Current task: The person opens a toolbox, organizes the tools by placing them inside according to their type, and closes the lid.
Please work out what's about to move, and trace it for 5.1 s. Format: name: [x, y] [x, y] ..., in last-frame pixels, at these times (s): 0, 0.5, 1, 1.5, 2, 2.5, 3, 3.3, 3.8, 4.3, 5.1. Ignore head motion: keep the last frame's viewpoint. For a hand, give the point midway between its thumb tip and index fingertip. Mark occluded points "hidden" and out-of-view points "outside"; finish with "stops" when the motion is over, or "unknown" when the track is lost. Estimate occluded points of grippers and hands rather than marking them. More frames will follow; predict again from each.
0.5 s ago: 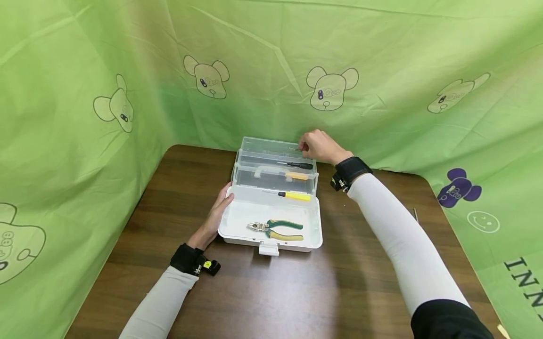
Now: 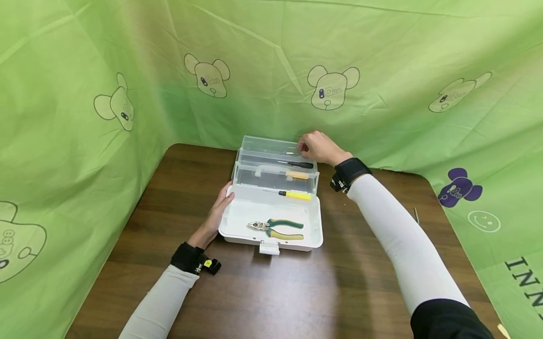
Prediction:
black-handled screwdriver: hidden hidden [387, 219] [387, 219] [387, 219] [387, 219] [387, 219] [387, 216] [385, 218] [383, 221] [369, 227]
right hand: [307, 151] [313, 145] [335, 150] [364, 161] [384, 186] [393, 210] [393, 223] [393, 222] [395, 226] [392, 228] [380, 236]

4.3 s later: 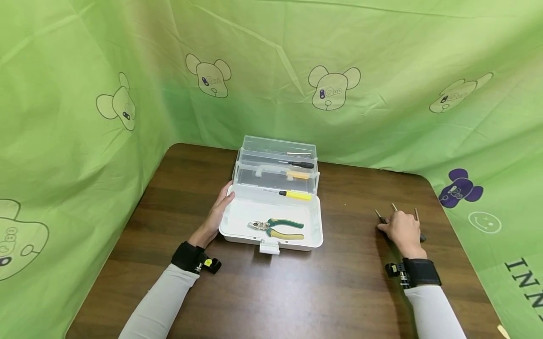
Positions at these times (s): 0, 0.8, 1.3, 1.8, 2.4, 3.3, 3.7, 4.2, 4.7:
black-handled screwdriver: [384, 221] [370, 227] [355, 221] [344, 207] [335, 180] [316, 155] [304, 156] [295, 160] [294, 164]
right hand: [392, 229] [380, 237] [364, 228] [355, 212] [345, 181] [325, 156] [313, 158] [304, 163] [302, 166]

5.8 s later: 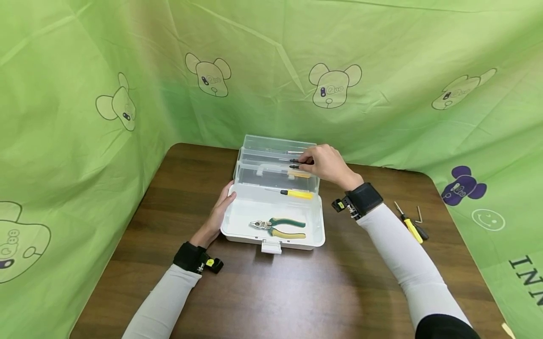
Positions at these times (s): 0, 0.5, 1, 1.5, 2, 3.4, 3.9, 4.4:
right hand: [305, 165] [320, 163] [342, 168] [374, 176] [396, 186] [421, 226] [419, 227] [416, 226]

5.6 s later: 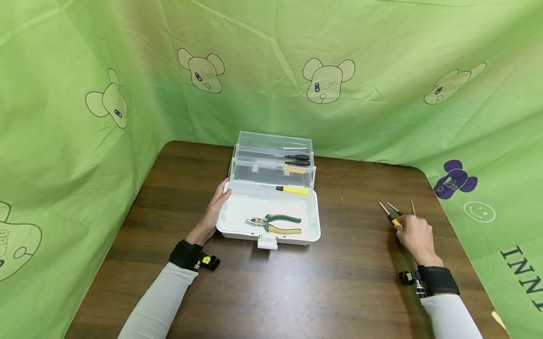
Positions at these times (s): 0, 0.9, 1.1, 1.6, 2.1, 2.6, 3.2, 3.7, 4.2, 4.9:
yellow-handled screwdriver: [395, 221] [368, 216] [360, 214] [345, 209] [329, 199] [307, 193] [295, 193] [293, 193] [289, 192] [287, 193]
right hand: [405, 226] [378, 217] [370, 216] [353, 211] [337, 200] [316, 193] [302, 195] [300, 195] [296, 194] [314, 189]

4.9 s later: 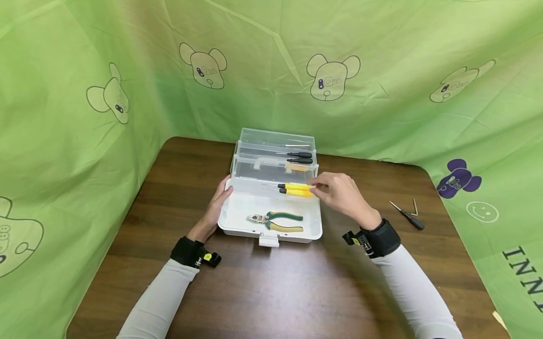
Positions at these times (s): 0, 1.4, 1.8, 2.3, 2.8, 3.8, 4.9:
black-handled screwdriver: [408, 217] [408, 217] [408, 217] [408, 217] [403, 214] [400, 216] [361, 190]
right hand: [316, 187] [400, 197] [414, 206] [414, 214] [412, 217] [409, 219] [369, 192]

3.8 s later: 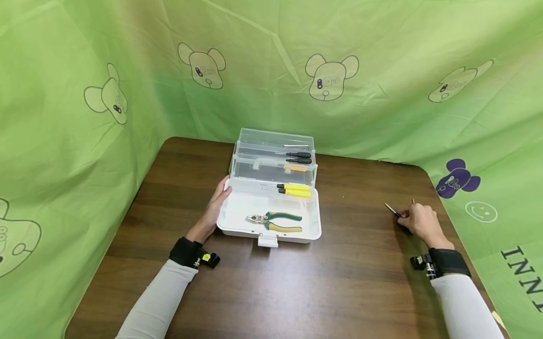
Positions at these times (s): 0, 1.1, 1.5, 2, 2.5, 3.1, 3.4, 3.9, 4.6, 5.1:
black-handled screwdriver: [399, 216] [360, 190] [343, 174] [321, 159] [300, 154] [291, 157] stops
right hand: [408, 219] [368, 192] [351, 175] [327, 160] [305, 156] [299, 159] [301, 157] [326, 155] [387, 164] [419, 184]

